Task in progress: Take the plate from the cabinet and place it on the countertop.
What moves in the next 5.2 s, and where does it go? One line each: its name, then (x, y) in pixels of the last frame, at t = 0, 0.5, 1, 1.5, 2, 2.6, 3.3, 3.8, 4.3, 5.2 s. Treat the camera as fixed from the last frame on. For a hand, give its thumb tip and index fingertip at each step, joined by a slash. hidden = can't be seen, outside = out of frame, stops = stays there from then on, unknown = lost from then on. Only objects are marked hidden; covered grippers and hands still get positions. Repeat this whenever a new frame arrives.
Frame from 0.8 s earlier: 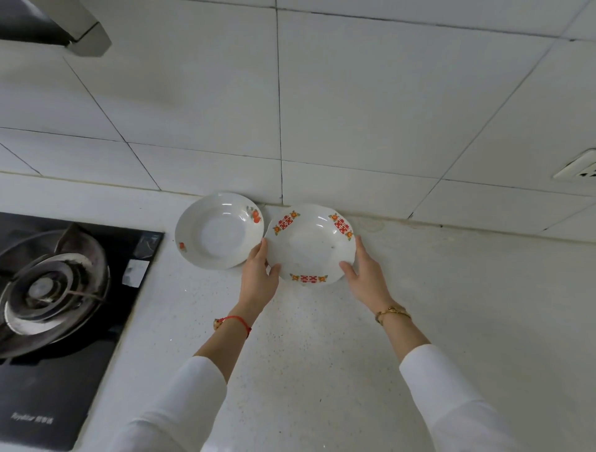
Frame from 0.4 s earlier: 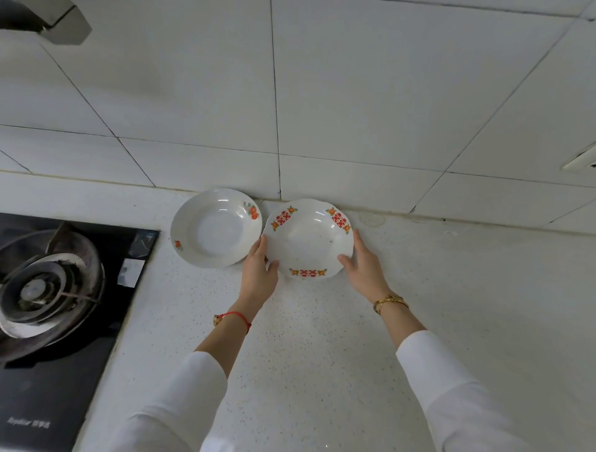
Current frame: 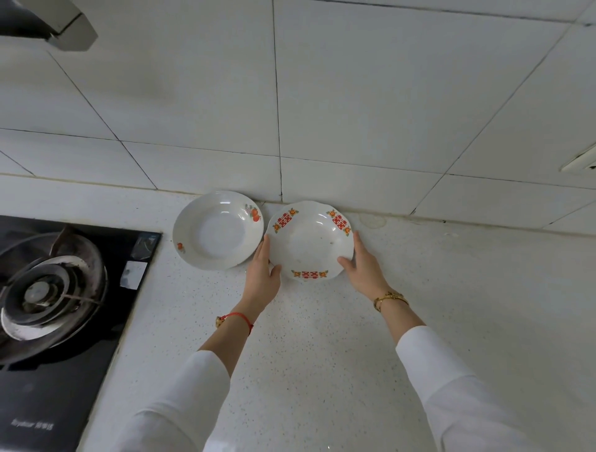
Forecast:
white plate with pink flowers: hidden hidden hidden hidden hidden (393, 432) (393, 432) (393, 432) (387, 397) outside
left hand: (280, 266)/(266, 233) (269, 275)/(261, 241) (233, 364)/(230, 316) outside outside outside outside (348, 435)/(348, 418) (361, 397)/(358, 382) outside/(351, 439)
right hand: (338, 258)/(354, 230) (353, 261)/(371, 234) (394, 388)/(419, 332) outside outside outside outside (405, 440)/(417, 422) (405, 406)/(417, 392) outside/(409, 447)

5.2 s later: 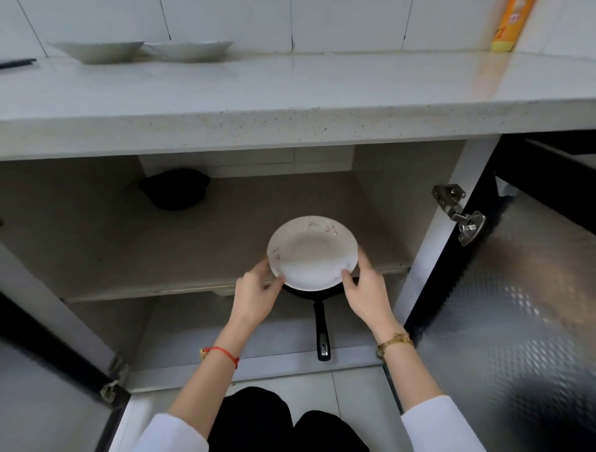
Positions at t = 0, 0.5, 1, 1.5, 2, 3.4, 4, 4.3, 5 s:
white plate with pink flowers: (313, 253) (291, 293) (287, 278) (306, 237) hidden outside outside (282, 2) (278, 9)
left hand: (283, 276)/(279, 255) (255, 324)/(242, 289) (252, 317)/(237, 280) (244, 313)/(218, 251) unknown
right hand: (344, 269)/(353, 242) (332, 314)/(344, 274) (332, 309)/(349, 271) (380, 297)/(402, 242) unknown

